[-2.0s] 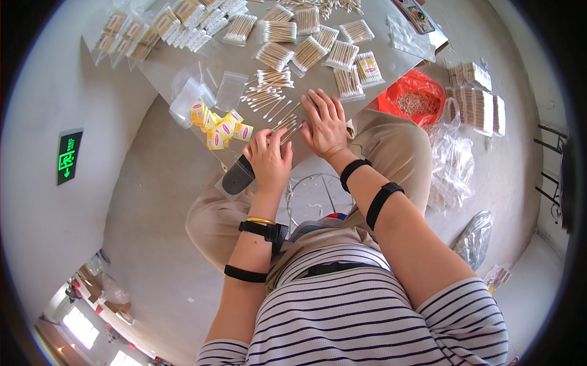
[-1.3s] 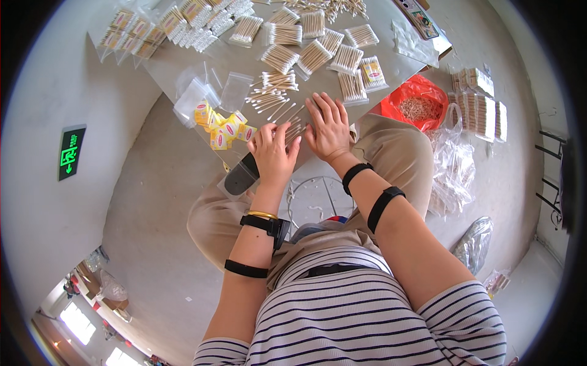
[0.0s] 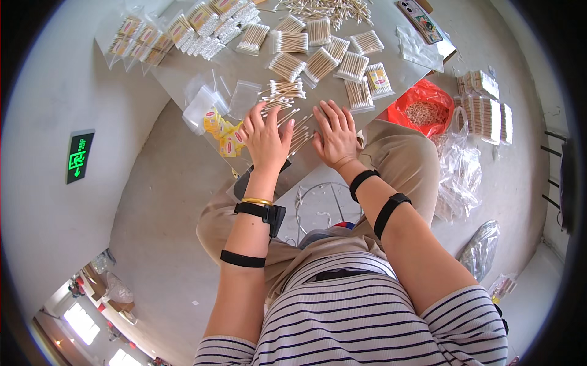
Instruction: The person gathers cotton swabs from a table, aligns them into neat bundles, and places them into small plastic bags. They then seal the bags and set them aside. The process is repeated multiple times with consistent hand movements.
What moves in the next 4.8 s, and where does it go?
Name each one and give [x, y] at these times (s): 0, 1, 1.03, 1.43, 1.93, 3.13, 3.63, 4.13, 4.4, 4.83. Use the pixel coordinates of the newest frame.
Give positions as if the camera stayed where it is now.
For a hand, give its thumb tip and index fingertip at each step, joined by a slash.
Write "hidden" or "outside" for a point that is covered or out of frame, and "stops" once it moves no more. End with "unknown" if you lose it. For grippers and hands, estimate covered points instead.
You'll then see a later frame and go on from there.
left hand: [291, 123]/[279, 111] [292, 123]/[281, 113] [293, 125]/[282, 115] [299, 141]/[284, 121] [310, 145]/[286, 115] [298, 146]/[281, 117] [290, 160]/[258, 141] [298, 152]/[265, 135] [302, 151]/[269, 132] unknown
right hand: [319, 135]/[316, 107] [318, 134]/[315, 107] [317, 134]/[316, 107] [315, 133]/[314, 106] [314, 144]/[314, 111] [294, 152]/[286, 119] [305, 148]/[296, 117] [297, 152]/[288, 120] [298, 151]/[290, 119] [294, 151]/[288, 118]

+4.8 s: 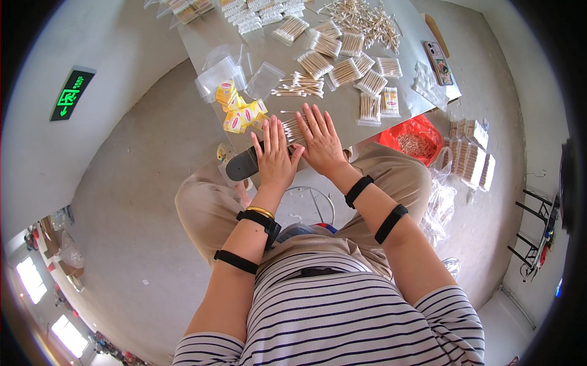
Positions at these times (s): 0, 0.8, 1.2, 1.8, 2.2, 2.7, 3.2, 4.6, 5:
right hand: [293, 144]/[297, 112] [306, 140]/[309, 110] [303, 142]/[308, 108] [294, 150]/[297, 116] [295, 146]/[295, 115] [295, 144]/[297, 111] [309, 144]/[310, 140] [366, 160]/[356, 167] [437, 161]/[442, 158]

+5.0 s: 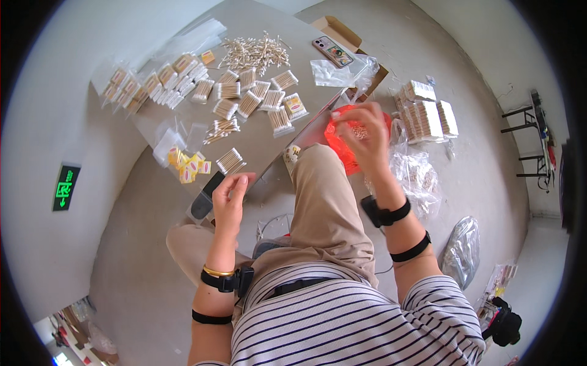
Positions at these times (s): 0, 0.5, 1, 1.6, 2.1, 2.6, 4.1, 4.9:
single cotton swab: hidden hidden hidden [275, 104] [230, 178] [231, 211] [244, 186] [260, 190]
left hand: [245, 178]/[251, 177] [240, 178]/[227, 162] [239, 186]/[229, 172] [240, 178]/[230, 165] [216, 186]/[216, 186] [221, 215]/[216, 217] [229, 191]/[221, 179] [244, 209]/[230, 197]
right hand: [339, 126]/[341, 121] [309, 87]/[310, 84] [274, 71]/[279, 71] [273, 101]/[272, 102] [240, 182]/[232, 171] [248, 210]/[241, 203] [264, 179]/[258, 174] [287, 175]/[281, 173]

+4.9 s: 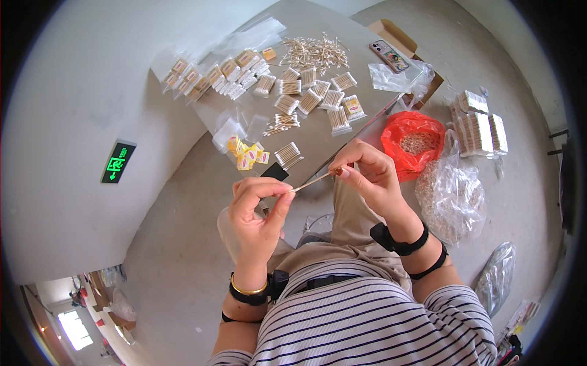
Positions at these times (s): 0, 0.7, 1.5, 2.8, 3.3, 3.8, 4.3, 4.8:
flat black scoop tool: [271, 176] [271, 176] [271, 176] [271, 176] [271, 176] [271, 176] [264, 185] [265, 186]
single cotton swab: [312, 181] [341, 78] hidden hidden hidden hidden hidden hidden
left hand: [295, 197]/[283, 185] [299, 178]/[293, 165] [309, 192]/[305, 182] [290, 176]/[277, 160] [288, 171]/[277, 155] [287, 171]/[276, 154] [286, 187]/[286, 175] [288, 188]/[287, 176]
right hand: [338, 170]/[332, 168] [345, 81]/[347, 79] [289, 144]/[290, 143] [307, 156]/[297, 145] [305, 153]/[294, 144] [305, 152]/[294, 143] [305, 167]/[294, 163] [305, 166]/[294, 162]

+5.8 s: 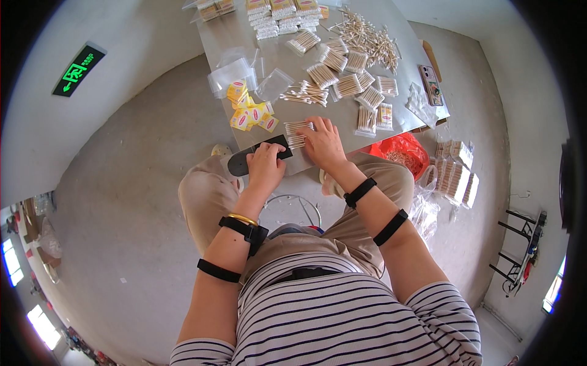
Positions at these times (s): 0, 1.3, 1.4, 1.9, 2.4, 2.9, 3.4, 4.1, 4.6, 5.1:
yellow paper label: hidden hidden hidden hidden hidden hidden hidden hidden [261, 120] [280, 134]
left hand: [278, 163]/[282, 150] [287, 138]/[290, 129] [289, 128]/[291, 121] [283, 126]/[283, 124] [286, 145]/[281, 122] unknown
right hand: [309, 141]/[298, 132] [323, 129]/[314, 122] [327, 131]/[318, 124] [327, 138]/[319, 130] [299, 158]/[308, 121] [290, 157]/[299, 124] [290, 153]/[300, 121] [287, 154]/[297, 121] [285, 154]/[296, 121] unknown

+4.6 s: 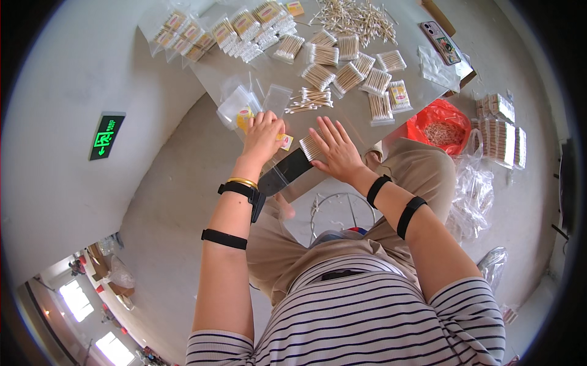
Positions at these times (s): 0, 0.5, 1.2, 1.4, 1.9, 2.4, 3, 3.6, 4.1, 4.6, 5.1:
bunch of cotton swabs: [312, 146] [313, 148] [314, 149] [312, 148] [311, 145] [295, 162] [290, 167] stops
yellow paper label: [279, 136] [302, 144] [309, 147] [308, 145] [307, 143] [291, 160] [285, 166] [284, 166] hidden hidden hidden
left hand: [283, 143]/[280, 133] [297, 141]/[293, 140] [308, 141]/[299, 137] [293, 145]/[285, 146] [282, 172]/[273, 174] [278, 171]/[275, 173] [281, 171]/[276, 175] [277, 172]/[275, 175] [277, 171]/[275, 175] [283, 183]/[261, 169] [283, 178]/[271, 166]

